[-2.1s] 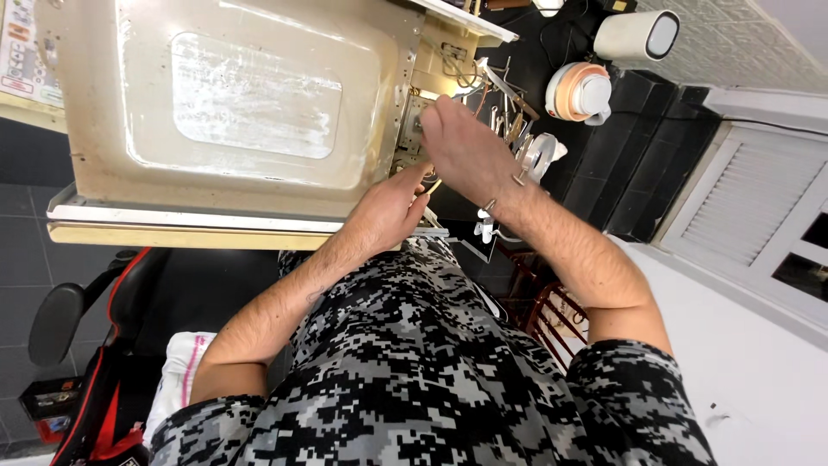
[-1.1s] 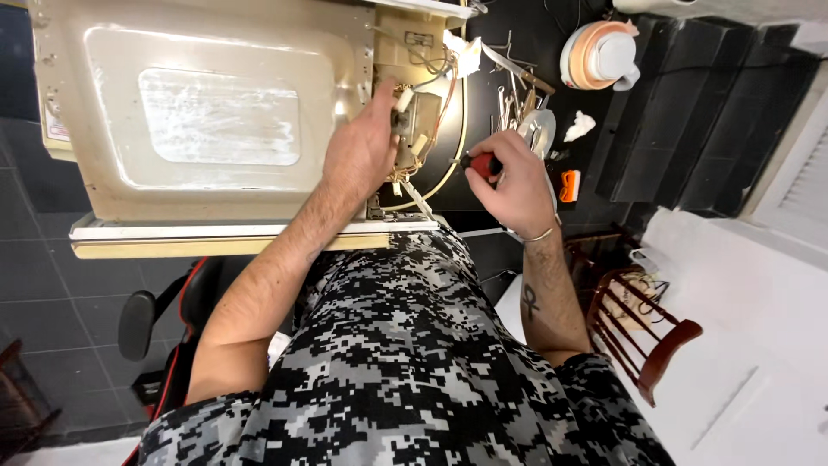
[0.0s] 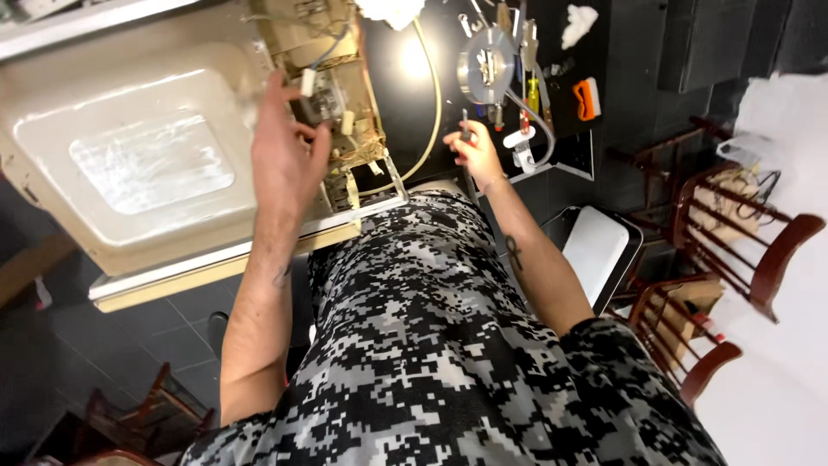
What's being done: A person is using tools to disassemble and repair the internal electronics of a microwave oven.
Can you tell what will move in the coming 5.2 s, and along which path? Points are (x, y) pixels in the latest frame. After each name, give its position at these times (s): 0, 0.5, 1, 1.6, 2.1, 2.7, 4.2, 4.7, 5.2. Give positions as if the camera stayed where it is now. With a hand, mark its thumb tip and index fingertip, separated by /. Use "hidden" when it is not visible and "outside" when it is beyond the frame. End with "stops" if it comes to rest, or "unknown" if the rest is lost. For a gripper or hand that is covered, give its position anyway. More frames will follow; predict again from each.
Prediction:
stubby red and black screwdriver: (466, 132) (457, 112) (442, 146) (415, 213) (373, 207) (372, 226) (346, 125) stops
small metal screw: hidden hidden hidden (380, 209) (340, 197) (336, 196) hidden hidden hidden
left hand: (325, 127)/(279, 71) (310, 169)/(289, 136) (323, 186)/(306, 160) (382, 216)/(384, 210) (326, 201)/(329, 197) (327, 198)/(330, 190) (315, 158)/(296, 131) (314, 140)/(293, 116) (322, 145)/(302, 124)
right hand: (454, 143)/(461, 129) (450, 110)/(453, 107) (446, 119)/(447, 123) (382, 206)/(377, 201) (369, 218)/(360, 199) (363, 229)/(346, 212) (351, 132)/(334, 122) stops

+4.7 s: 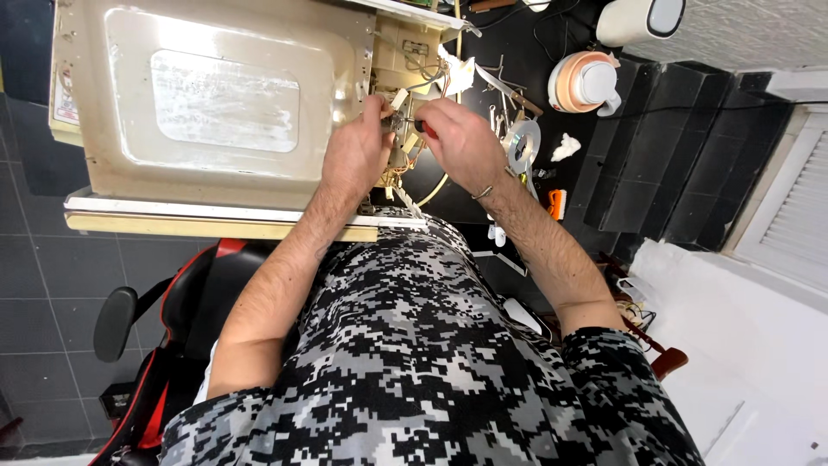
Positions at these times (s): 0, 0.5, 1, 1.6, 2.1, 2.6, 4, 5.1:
stubby red and black screwdriver: (423, 127) (424, 131) (426, 131) (466, 157) (463, 167) (465, 178) (465, 229) (450, 238)
small metal screw: hidden hidden hidden hidden hidden hidden (426, 206) (417, 223)
left hand: (389, 132)/(385, 105) (392, 139)/(387, 115) (395, 142)/(390, 115) (394, 138)/(395, 137) (381, 124)/(383, 131) (389, 127)/(384, 130) (422, 206)/(427, 209) (414, 225)/(417, 216)
right hand: (423, 133)/(417, 118) (424, 138)/(417, 121) (427, 139)/(420, 123) (445, 160)/(466, 149) (445, 171)/(463, 162) (446, 181)/(462, 174) (456, 222)/(456, 218) (436, 238)/(440, 217)

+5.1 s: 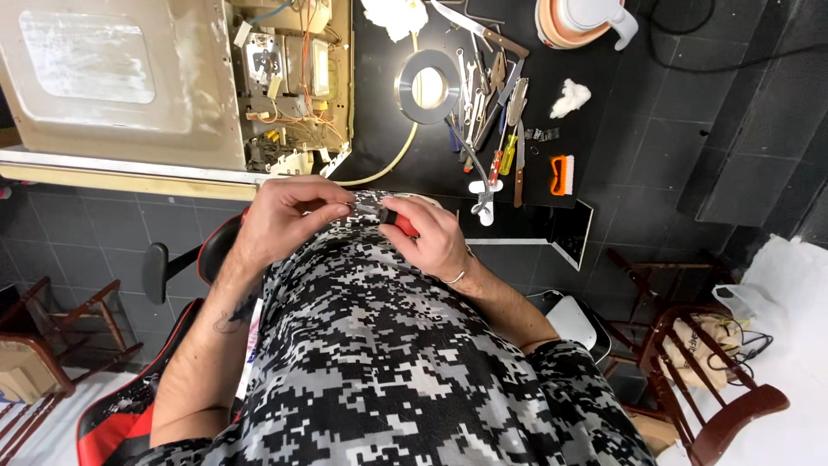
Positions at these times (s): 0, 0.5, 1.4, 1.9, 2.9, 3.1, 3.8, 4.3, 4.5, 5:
stubby red and black screwdriver: (397, 221) (392, 226) (382, 218) (377, 217) (328, 104) (315, 99) (300, 91) (286, 85) stops
small metal screw: (353, 207) (353, 207) (342, 203) (335, 201) hidden hidden hidden hidden hidden hidden
left hand: (349, 209)/(353, 198) (349, 212)/(351, 200) (339, 204)/(337, 196) (332, 202)/(332, 191) (266, 111)/(265, 92) (269, 94)/(262, 76) (281, 87)/(265, 85) stops
right hand: (381, 222)/(382, 198) (377, 228)/(390, 213) (365, 220)/(375, 197) (355, 220)/(368, 196) (323, 108)/(316, 89) (312, 102)/(303, 86) (301, 97)/(288, 76) (298, 91)/(278, 74) stops

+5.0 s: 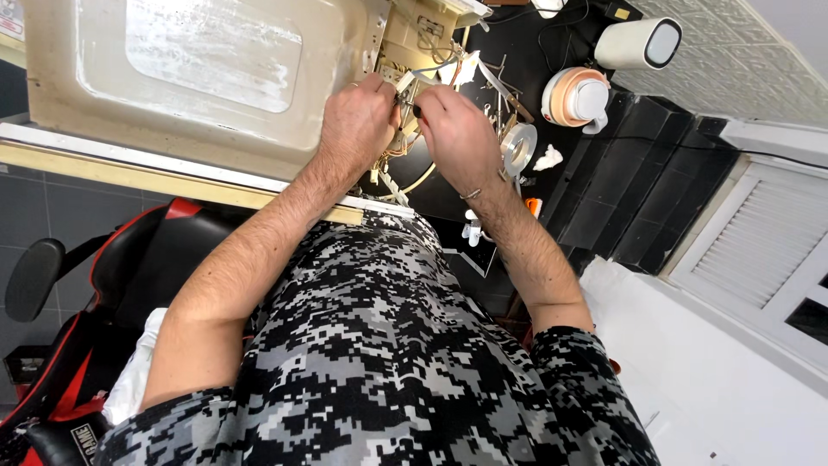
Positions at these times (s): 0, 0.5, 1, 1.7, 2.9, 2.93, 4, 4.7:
stubby red and black screwdriver: (418, 113) (415, 99) (415, 102) (421, 95) (416, 98) (415, 98) (418, 104) (415, 106)
right hand: (422, 119)/(419, 103) (414, 106)/(430, 91) (420, 110)/(431, 89) (402, 98)/(445, 97) (405, 101)/(423, 83) (404, 101)/(424, 81) (407, 102)/(436, 101) (415, 120)/(427, 111)

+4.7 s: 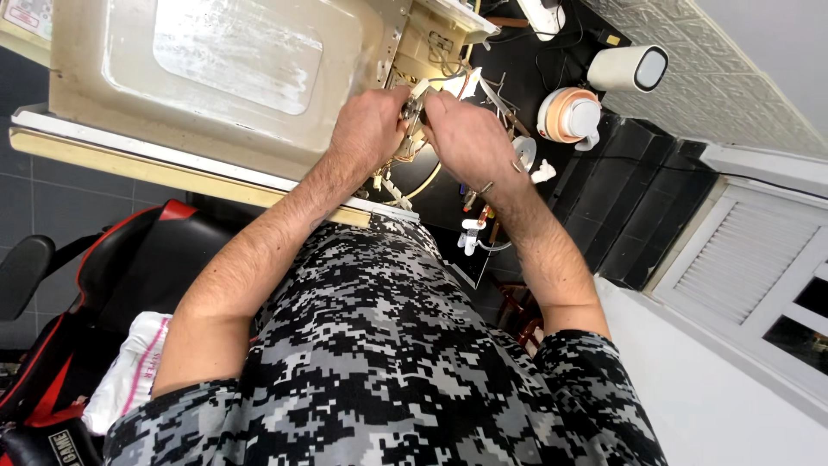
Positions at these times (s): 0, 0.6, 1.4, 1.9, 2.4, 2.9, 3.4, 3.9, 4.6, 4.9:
right hand: (424, 127)/(436, 119) (422, 130)/(433, 117) (416, 127)/(447, 121) (418, 131)/(432, 115) (428, 126)/(431, 104) (416, 129)/(439, 112) (407, 118)/(449, 124) (425, 134)/(431, 105) (417, 132)/(431, 103) (422, 116)/(453, 134)

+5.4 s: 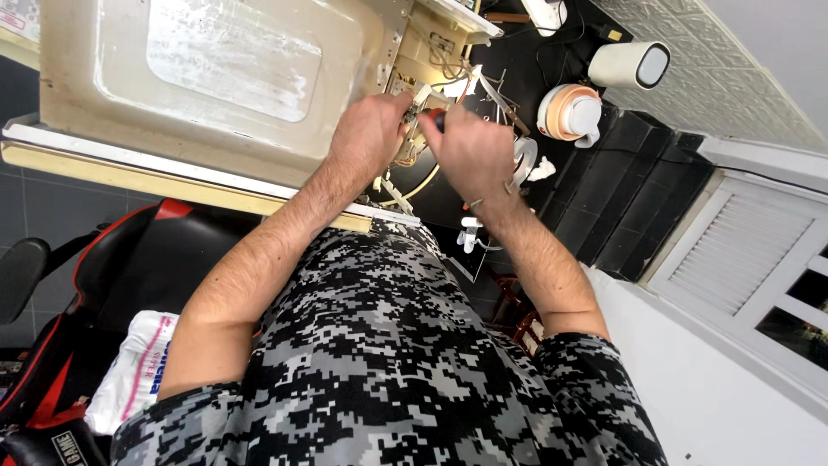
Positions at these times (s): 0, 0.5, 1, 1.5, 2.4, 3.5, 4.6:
right hand: (420, 125)/(454, 130) (427, 139)/(439, 115) (424, 133)/(440, 119) (426, 134)/(444, 114) (421, 130)/(448, 130) (418, 137)/(437, 128) (423, 116)/(441, 109)

